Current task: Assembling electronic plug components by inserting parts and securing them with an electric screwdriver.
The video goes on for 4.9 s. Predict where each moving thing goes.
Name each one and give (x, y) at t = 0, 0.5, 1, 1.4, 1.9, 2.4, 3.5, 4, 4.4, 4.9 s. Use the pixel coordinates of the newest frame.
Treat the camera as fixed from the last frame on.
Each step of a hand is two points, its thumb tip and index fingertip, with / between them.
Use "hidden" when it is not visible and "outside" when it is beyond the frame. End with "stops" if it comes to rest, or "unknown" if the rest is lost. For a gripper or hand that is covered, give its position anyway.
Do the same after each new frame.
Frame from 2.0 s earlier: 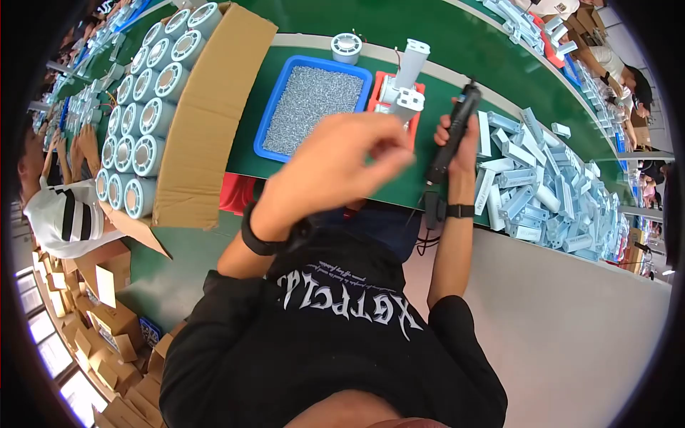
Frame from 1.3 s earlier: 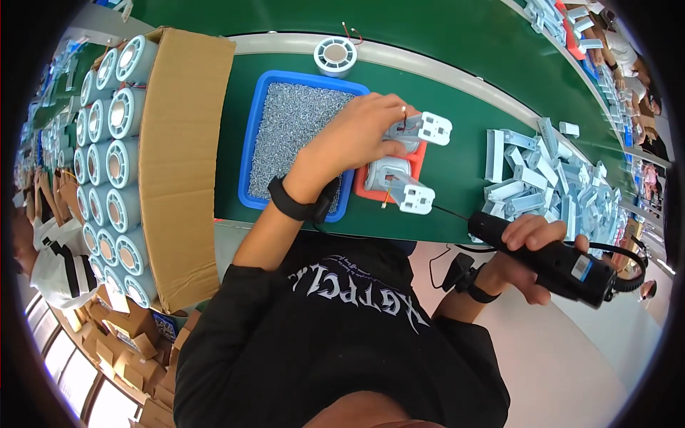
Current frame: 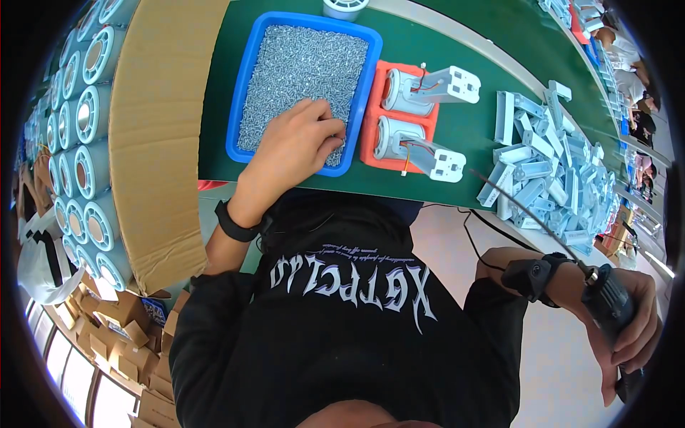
black electric screwdriver: (614, 321) (609, 312) (607, 295) (603, 260) (592, 266) (570, 254) (600, 272) (597, 272) (598, 275) (595, 289)
left hand: (334, 145)/(337, 135) (323, 126)/(328, 121) (379, 141)/(389, 133) (407, 157)/(413, 151) (401, 148)/(411, 137) (325, 134)/(325, 128) (401, 144)/(409, 135) (391, 163)/(400, 158) (393, 155)/(399, 153) (451, 1)/outside
right hand: (609, 389)/(630, 360) (612, 393)/(624, 362) (618, 378)/(631, 346) (623, 351)/(652, 302) (612, 362)/(643, 309) (565, 335)/(623, 293) (612, 355)/(650, 317) (599, 346)/(647, 294) (593, 355)/(646, 297) (573, 362)/(642, 305)

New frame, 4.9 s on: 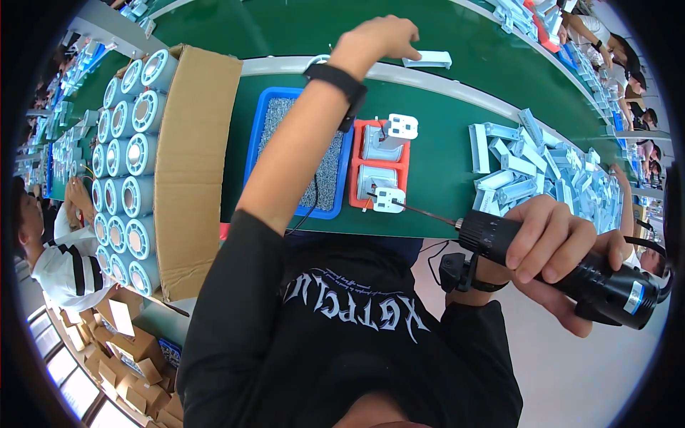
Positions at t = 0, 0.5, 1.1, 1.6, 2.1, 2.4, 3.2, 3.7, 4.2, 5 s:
black electric screwdriver: (557, 265) (556, 267) (549, 253) (557, 244) (515, 245) (517, 245) (524, 213) (583, 241) (579, 237) (530, 247)
long light blue plastic bracket: (427, 59) (450, 107) (447, 125) stops
left hand: (412, 54)/(411, 38) (434, 96)/(424, 77) (406, 415)/(422, 404) (401, 334)/(405, 327) (311, 188)/(314, 181) (307, 178)/(308, 177) (375, 185)/(374, 177) (371, 186)/(376, 180) (379, 196)/(385, 194) (339, 185)/(336, 172)
right hand: (560, 351)/(617, 259) (561, 348)/(617, 257) (572, 350)/(609, 254) (586, 348)/(587, 272) (554, 362)/(564, 282) (546, 366)/(564, 285) (573, 332)/(569, 223) (616, 333)/(630, 270) (621, 316)/(630, 263) (561, 341)/(564, 283)

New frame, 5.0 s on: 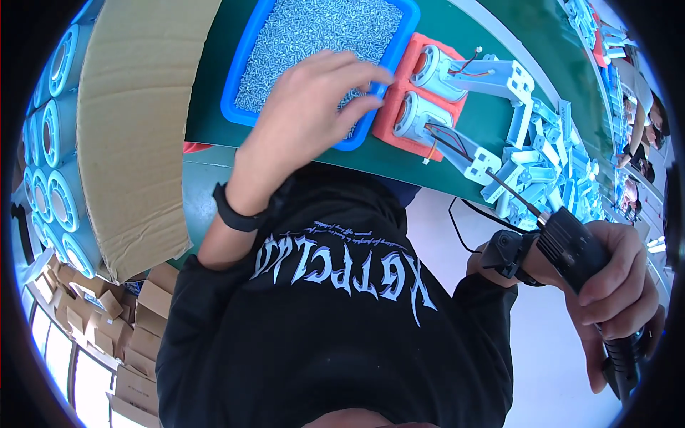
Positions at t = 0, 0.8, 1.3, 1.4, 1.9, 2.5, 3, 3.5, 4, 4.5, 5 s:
black electric screwdriver: (594, 287) (580, 287) (584, 276) (584, 282) (641, 301) (634, 279) (637, 230) (630, 236) (625, 208) (627, 198) (629, 212)
left hand: (375, 109)/(376, 91) (351, 110)/(351, 107) (402, 115)/(410, 109) (408, 119)/(417, 116) (447, 66)/(460, 55) (468, 91)/(477, 83) (457, 94)/(474, 91) (415, 66)/(430, 48) (350, 89)/(349, 88) (439, 83)/(448, 71) (442, 82)/(454, 76)
right hand: (589, 380)/(610, 338) (577, 361)/(621, 347) (580, 372)/(623, 328) (585, 374)/(624, 337) unknown

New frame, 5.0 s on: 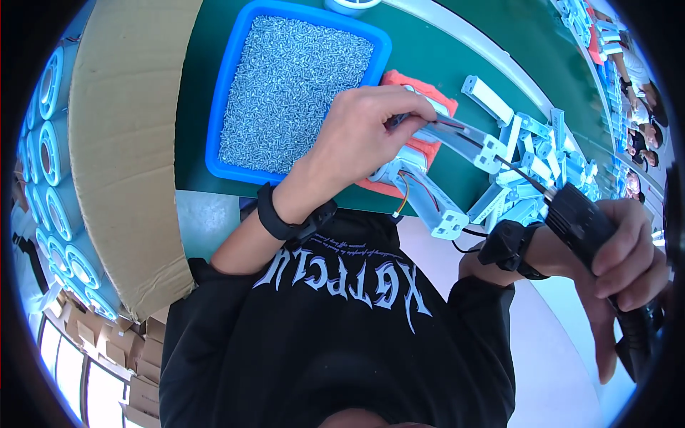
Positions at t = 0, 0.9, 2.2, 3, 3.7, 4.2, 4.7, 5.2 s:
black electric screwdriver: (605, 262) (617, 261) (608, 248) (612, 248) (617, 251) (601, 258) (602, 259) (608, 264)
left hand: (418, 119)/(429, 112) (427, 139)/(439, 125) (401, 119)/(406, 112) (414, 116)/(419, 102) (421, 134)/(436, 126) (414, 140)/(432, 107) (416, 136)/(428, 105) (421, 138)/(423, 125)
right hand: (595, 374)/(627, 310) (621, 356)/(652, 307) (588, 376)/(630, 300) (610, 357)/(638, 299) (621, 347)/(637, 290) (597, 364)/(616, 299) (600, 367)/(619, 305) (602, 368)/(621, 313)

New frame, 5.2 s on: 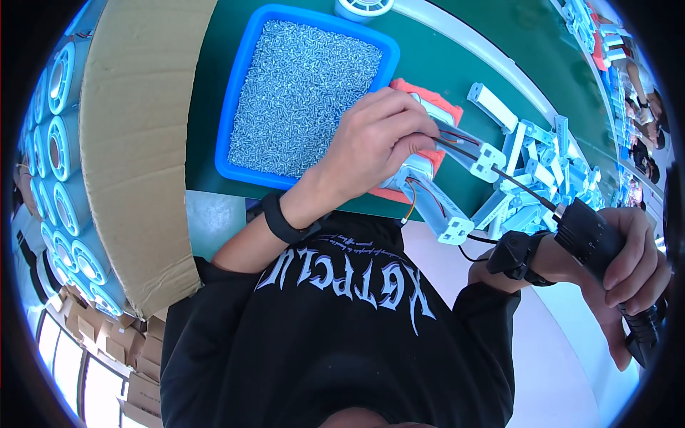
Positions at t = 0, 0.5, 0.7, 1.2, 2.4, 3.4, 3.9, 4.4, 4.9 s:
black electric screwdriver: (608, 270) (603, 285) (596, 285) (587, 280) (625, 320) (448, 147) (434, 154) (448, 141) (456, 189)
light blue housing with bracket: (426, 197) (426, 197) (426, 197) (426, 197) (426, 197) outside outside hidden hidden
round light blue housing with wires: (364, 7) (364, 7) (364, 7) (364, 7) (364, 7) (364, 7) (364, 7) (364, 7) (491, 44)
left hand: (428, 146)/(431, 133) (424, 137)/(433, 131) (426, 143)/(443, 117) (424, 144)/(442, 118) (422, 138)/(435, 107) unknown
right hand: (601, 372)/(620, 318) (596, 380)/(616, 327) (579, 383)/(607, 326) (573, 373)/(601, 318) unknown

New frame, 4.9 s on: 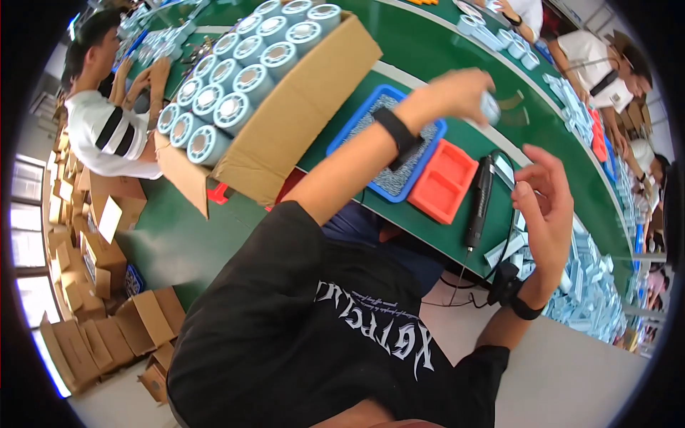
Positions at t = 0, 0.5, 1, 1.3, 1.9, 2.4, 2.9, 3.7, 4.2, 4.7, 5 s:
long light blue plastic bracket: (505, 171) (505, 171) (505, 171) (505, 171) (505, 171) (505, 171) (505, 171) (547, 139) (496, 167) (480, 169) (469, 167)
round light blue housing with wires: (484, 107) (472, 135) (459, 162) (454, 159) (453, 158) (454, 158) (460, 160) (455, 152) (455, 152) (449, 156) (448, 156)
round light blue housing with wires: (234, 111) (232, 112) (355, 8) (509, 187) (438, 188) stops
left hand: (479, 127)/(480, 94) (467, 175)/(468, 157) (456, 171)/(466, 144) (449, 168)/(460, 146) (444, 170)/(456, 147) (445, 172)/(458, 148) (456, 162)/(458, 157) (455, 161)/(462, 159) (456, 165)/(464, 161) (450, 166)/(461, 148) (443, 170)/(454, 144)
right hand: (504, 187)/(514, 149) (232, 123)/(230, 98) (365, 45)/outside (527, 197)/(506, 149) (444, 200)/(447, 178) (440, 210)/(452, 182) (528, 181)/(530, 164) (534, 157)/(536, 145) (471, 173)/(487, 149) (460, 173)/(475, 152) (457, 173)/(464, 155)

